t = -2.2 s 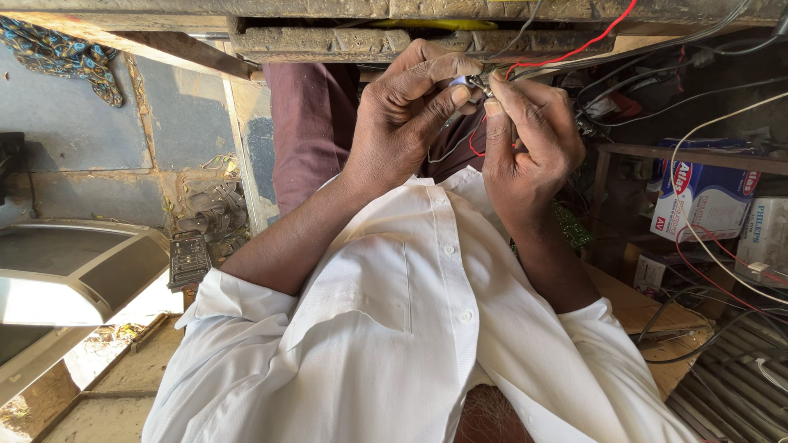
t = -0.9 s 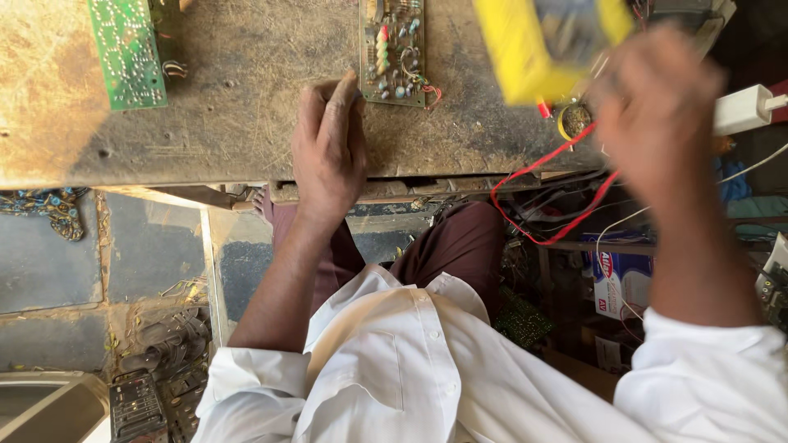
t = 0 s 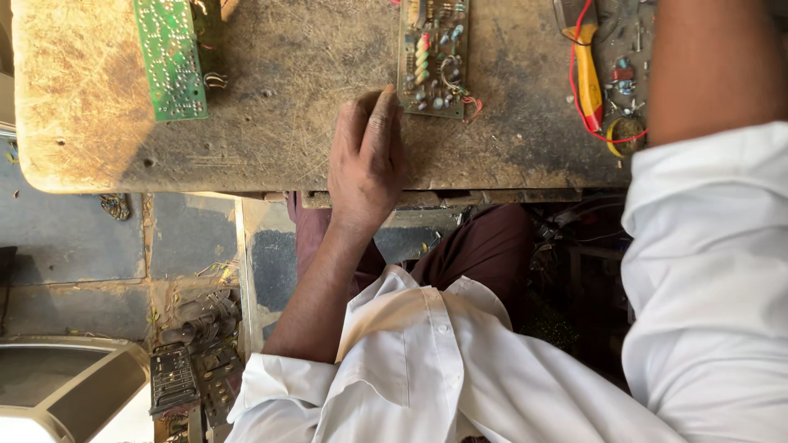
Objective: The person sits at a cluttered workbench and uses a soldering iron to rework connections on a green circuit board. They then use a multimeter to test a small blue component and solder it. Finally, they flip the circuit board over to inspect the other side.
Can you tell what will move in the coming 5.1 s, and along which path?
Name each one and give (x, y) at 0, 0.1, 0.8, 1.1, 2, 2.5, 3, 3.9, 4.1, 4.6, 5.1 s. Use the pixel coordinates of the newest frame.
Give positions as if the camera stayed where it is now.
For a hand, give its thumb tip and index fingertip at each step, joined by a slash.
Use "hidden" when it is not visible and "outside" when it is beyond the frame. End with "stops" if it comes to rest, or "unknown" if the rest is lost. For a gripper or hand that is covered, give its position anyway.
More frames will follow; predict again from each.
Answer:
small blue capacitor: hidden hidden hidden hidden (495, 189) (491, 190) (464, 183) (483, 120) (483, 126) (488, 133) (489, 136)
round yellow flux tin: (625, 137) (625, 137) (625, 137) (638, 136) (535, 219) (525, 215) (587, 150) stops
soldering iron: hidden hidden hidden hidden (699, 191) (699, 191) (718, 179) (739, 165) (672, 211) (595, 202) (596, 202)
left hand: (396, 118)/(389, 88) (388, 119)/(385, 85) (361, 92)/(368, 82) (363, 91)/(372, 80) (498, 205)/(492, 185) (493, 207)/(487, 189) (465, 194)/(461, 176) (471, 115)/(472, 115) (468, 123)/(472, 120) (476, 135)/(460, 141) (467, 134)/(463, 141)

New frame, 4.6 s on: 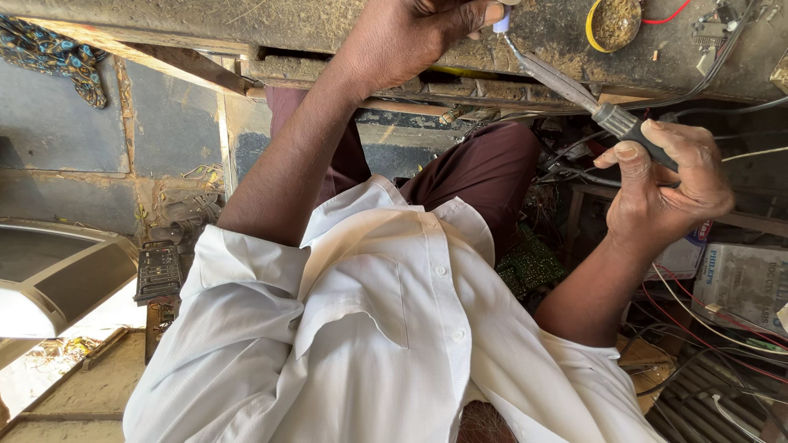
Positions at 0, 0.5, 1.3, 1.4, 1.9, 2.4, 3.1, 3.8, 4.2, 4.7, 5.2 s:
soldering iron: (609, 116) (610, 115) (605, 116) (603, 116) (606, 116) (608, 116) (598, 115) (622, 77) (623, 119) (609, 116) (612, 112)
left hand: (486, 21)/(467, 30) (475, 20)/(470, 30) (472, 15)/(477, 22) (472, 17)/(474, 17) (473, 22)/(485, 15) (480, 23)/(482, 20) (475, 12)/(489, 9) (481, 13)/(483, 14) (484, 9)/(503, 2) (485, 14)/(500, 5) (481, 15)/(492, 11)
right hand: (626, 135)/(646, 126) (622, 134)/(645, 126) (623, 133)/(645, 118) (627, 132)/(645, 119) (629, 134)/(643, 127) (619, 137)/(643, 125) (624, 134)/(643, 121) (647, 113)/(666, 100) (652, 143)/(661, 131) (632, 139)/(643, 129) (633, 130)/(651, 123)

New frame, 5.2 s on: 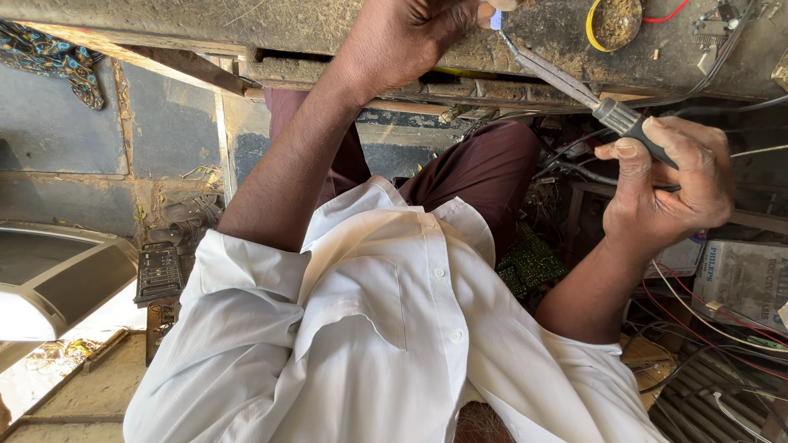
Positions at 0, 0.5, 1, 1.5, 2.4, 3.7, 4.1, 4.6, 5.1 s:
soldering iron: (609, 113) (616, 108) (621, 97) (637, 100) (623, 101) (629, 92) (622, 96) (649, 74) outside
left hand: (478, 17)/(489, 13) (477, 23)/(491, 17) (479, 16)/(488, 16) (474, 13)/(460, 30) (472, 18)/(462, 26) (476, 22)/(488, 15) (477, 15)/(480, 15) (488, 10)/outside (482, 30)/(482, 21)
right hand: (631, 131)/(648, 124) (643, 119)/(651, 112) (647, 112)/(658, 100) (660, 111)/(665, 101) (651, 116)/(657, 106) (661, 113)/(667, 97) (668, 111)/(669, 104) (668, 109)/(686, 89) outside

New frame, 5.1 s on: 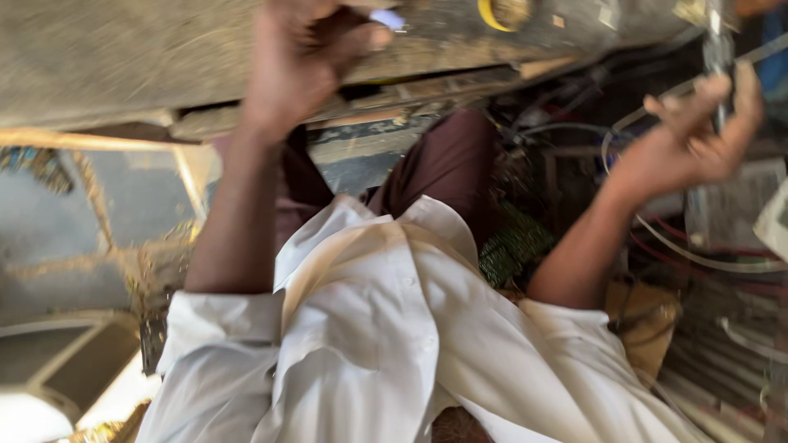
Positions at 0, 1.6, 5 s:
small blue capacitor: (388, 20) outside hidden
soldering iron: (718, 55) outside outside
left hand: (385, 34)/(383, 25) outside unknown
right hand: (715, 84)/(739, 63) (389, 91)/(404, 58) unknown

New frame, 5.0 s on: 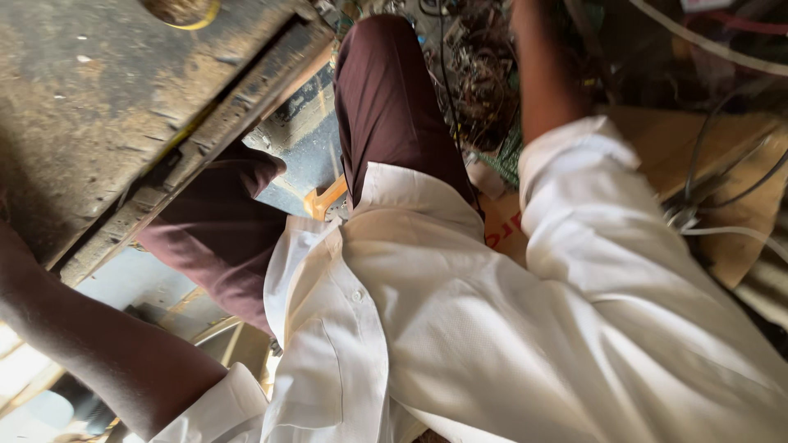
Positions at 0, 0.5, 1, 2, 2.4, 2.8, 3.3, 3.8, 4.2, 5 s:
circuit board with LEDs and red wire loop: hidden hidden (6, 193) (287, 223) (249, 245) (189, 279) (140, 303) (114, 275) (88, 240) (91, 242)

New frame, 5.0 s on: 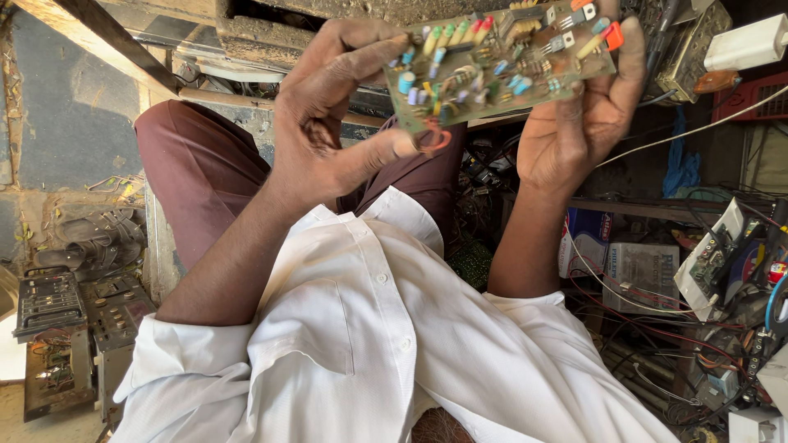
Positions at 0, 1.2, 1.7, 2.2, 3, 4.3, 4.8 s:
circuit board with LEDs and red wire loop: (499, 64) (470, 67) (451, 71) (468, 82) (485, 102) (484, 102) (490, 66)
left hand: (414, 154)/(400, 49) (386, 83)/(361, 7) (387, 65)/outside (383, 94)/(365, 45) (409, 137)/(409, 98) (404, 133)/(393, 96) (395, 72)/(402, 20)
right hand: (560, 87)/(635, 26) (515, 124)/(557, 118) (500, 142)/(526, 143) (564, 127)/(573, 116) (576, 124)/(588, 121) (579, 140)/(587, 127) (544, 121)/(580, 97)

